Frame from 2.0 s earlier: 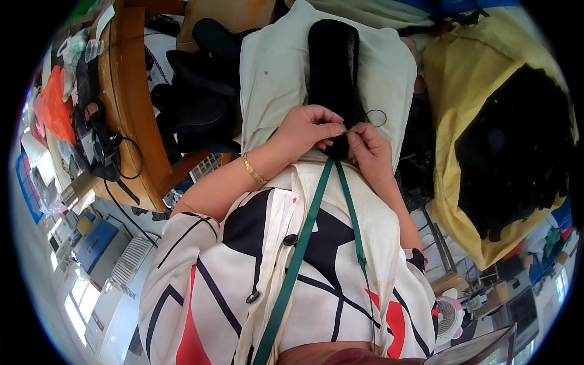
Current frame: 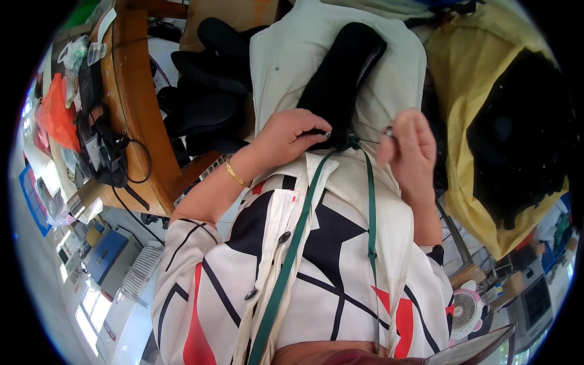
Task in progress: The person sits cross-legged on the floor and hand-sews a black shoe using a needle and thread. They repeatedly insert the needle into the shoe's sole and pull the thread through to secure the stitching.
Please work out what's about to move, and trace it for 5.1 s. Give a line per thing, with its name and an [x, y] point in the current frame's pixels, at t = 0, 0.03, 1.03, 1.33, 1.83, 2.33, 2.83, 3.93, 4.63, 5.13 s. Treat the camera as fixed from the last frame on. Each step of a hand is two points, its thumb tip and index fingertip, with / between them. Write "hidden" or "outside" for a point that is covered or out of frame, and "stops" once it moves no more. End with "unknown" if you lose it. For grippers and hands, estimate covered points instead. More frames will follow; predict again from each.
sewing needle with black thread: [389, 133] [397, 136] [336, 117] [335, 118] [334, 119] hidden hidden [334, 123] [332, 125] [330, 120]
left hand: [322, 137]/[327, 129] [321, 139]/[327, 131] [320, 133]/[323, 125] [322, 134]/[325, 127] [321, 135]/[324, 127] [325, 135]/[327, 131] [329, 133]/[331, 126] [321, 129]/[319, 119] stops
right hand: [400, 115]/[392, 124] [411, 120]/[402, 129] [349, 126]/[345, 120] [348, 127]/[343, 121] [346, 126]/[342, 120] [336, 114]/[338, 106] [335, 95]/[337, 94] [350, 134]/[344, 125] [348, 135]/[342, 126] [335, 126]/[340, 123]

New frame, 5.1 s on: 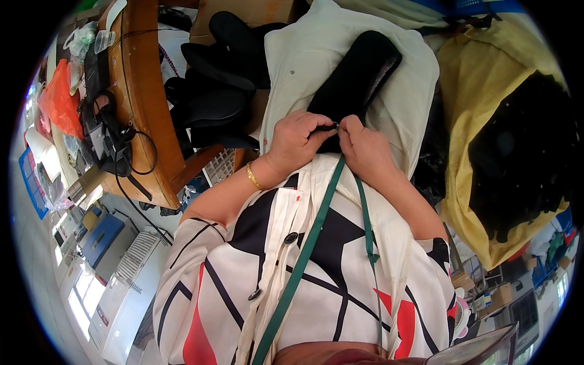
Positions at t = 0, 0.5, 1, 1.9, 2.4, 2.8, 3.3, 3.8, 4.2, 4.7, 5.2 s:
black cloth shoe: [353, 87] [352, 87] [353, 87] [352, 87] [352, 88] [350, 88] [305, 83] [321, 88] [322, 82] [332, 91] [334, 88]
sewing needle with black thread: [337, 125] [329, 119] [358, 102] [349, 104] [362, 76] [360, 82] [379, 56] [335, 57] [344, 58] [345, 80] [320, 125]
left hand: [329, 133]/[328, 124] [321, 139]/[331, 127] [323, 137]/[334, 127] [317, 134]/[333, 123] [329, 128]/[326, 120] [322, 141]/[303, 131] [261, 42]/[278, 30] [298, 55]/[286, 75] [300, 47]/[294, 53] [307, 50]/[299, 54] [342, 62]/[307, 52]
right hand: [342, 131]/[346, 129] [340, 122]/[343, 120] [365, 88]/[358, 97] [352, 120]/[359, 123] [361, 81]/[368, 93] [356, 96]/[365, 102] [354, 65]/[360, 67] [365, 40]/[353, 58] [368, 37]/[365, 60] [376, 66]/[373, 86] [324, 141]/[335, 137]

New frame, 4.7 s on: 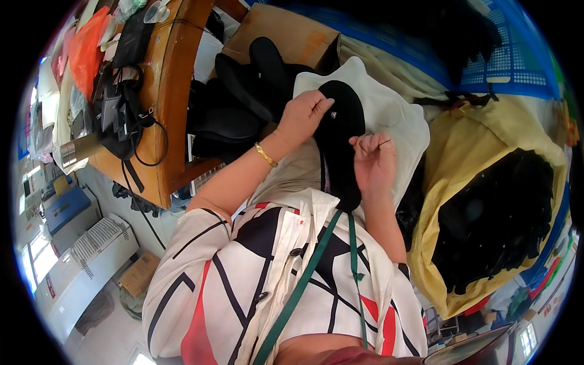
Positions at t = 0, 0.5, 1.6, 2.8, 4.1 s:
sewing needle with black thread: [357, 140] [330, 172] [337, 116] [341, 120] hidden
left hand: [331, 104]/[323, 104] [358, 124]/[332, 107] [328, 106]/[322, 109] [331, 107]/[327, 114] [333, 110]/[328, 115]
right hand: [384, 135]/[377, 150] [329, 185]/[340, 184] [345, 129]/[343, 127] [347, 123]/[346, 120] [342, 111]/[344, 106]

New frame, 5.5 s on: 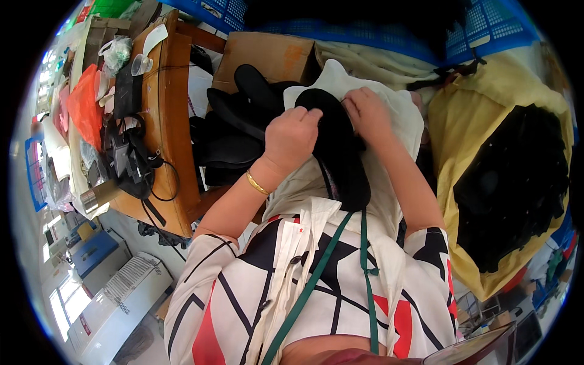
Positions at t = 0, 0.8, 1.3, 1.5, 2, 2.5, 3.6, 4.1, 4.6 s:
black cloth shoe: [338, 149] [334, 132] [332, 171] [334, 179] [336, 179] [334, 179] [342, 174] [335, 169] [336, 176]
sewing needle with black thread: [343, 101] [361, 90] [360, 160] [376, 171] [364, 183] [357, 154] hidden hidden hidden
left hand: [313, 120]/[318, 110] [334, 103]/[346, 88] [348, 147]/[360, 142] [347, 154]/[361, 148] [359, 161]/[352, 164] [348, 161]/[344, 161] [357, 157]/[351, 145] [348, 155]/[344, 147] [356, 167]/[345, 165]
right hand: [350, 100]/[348, 94] [375, 96]/[363, 108] [372, 165]/[366, 177] [387, 172]/[380, 180] [364, 201]/[365, 196] [367, 160]/[367, 157] [412, 154]/[408, 159] [421, 183]/[419, 182] [355, 260]/[350, 256]

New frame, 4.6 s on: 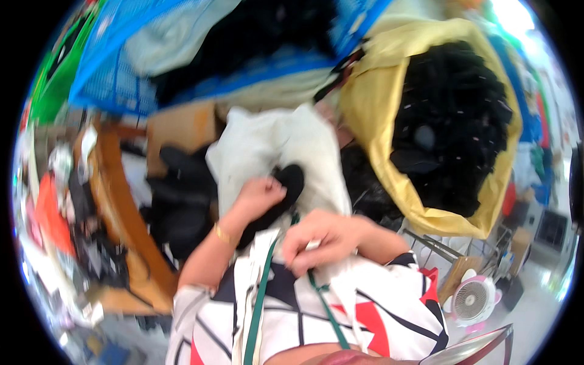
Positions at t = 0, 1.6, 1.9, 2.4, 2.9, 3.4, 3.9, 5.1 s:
sewing needle with black thread: hidden [274, 183] [304, 162] [324, 154] [320, 146] hidden hidden hidden
small thread snips: hidden hidden hidden hidden hidden hidden [305, 208] [297, 182]
left hand: [285, 190]/[277, 194] [272, 184]/[273, 187] [272, 185]/[272, 189] [279, 184]/[275, 182] [287, 182]/[285, 179] [284, 181]/[281, 179] stops
right hand: [297, 266]/[294, 265] [281, 182]/[279, 181] [309, 152]/[307, 155] [326, 147]/[324, 150] [324, 137]/[320, 137] [348, 139]/[351, 128] [300, 216]/[298, 203] [293, 186]/[302, 184]

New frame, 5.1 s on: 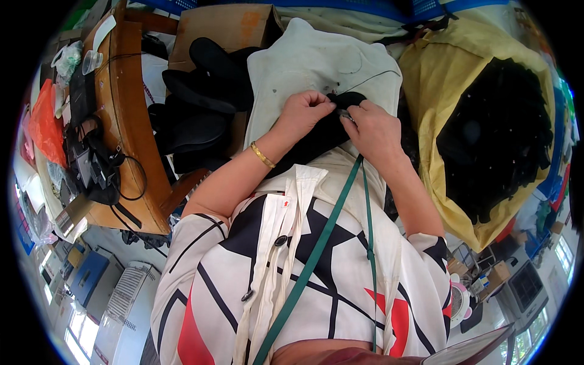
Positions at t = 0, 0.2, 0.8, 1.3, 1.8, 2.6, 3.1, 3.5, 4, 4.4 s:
black cloth shoe: [318, 137] [317, 136] [317, 133] [326, 107] [314, 112] [437, 80] hidden hidden hidden hidden
small thread snips: [348, 117] [343, 129] [353, 142] hidden hidden hidden hidden hidden hidden hidden
small black bow with rhinestone: hidden hidden hidden hidden hidden [368, 106] [336, 89] [337, 110] [337, 105] [323, 98]
left hand: [333, 105]/[331, 108] [330, 109]/[328, 110] [326, 129]/[320, 128] [329, 126]/[325, 124] [323, 124]/[317, 121] [347, 105]/[353, 98] [331, 107]/[335, 100] [333, 99]/[328, 98] [326, 100]/[320, 95] [320, 102]/[321, 99]
right hand: [347, 120]/[357, 120] [344, 132]/[355, 125] [452, 97]/[449, 97] [372, 103]/[376, 105] [361, 111]/[373, 96] [468, 127]/[463, 118] [412, 108]/[402, 104] [352, 111]/[345, 111] [359, 104]/[348, 117] [354, 106]/[350, 100]

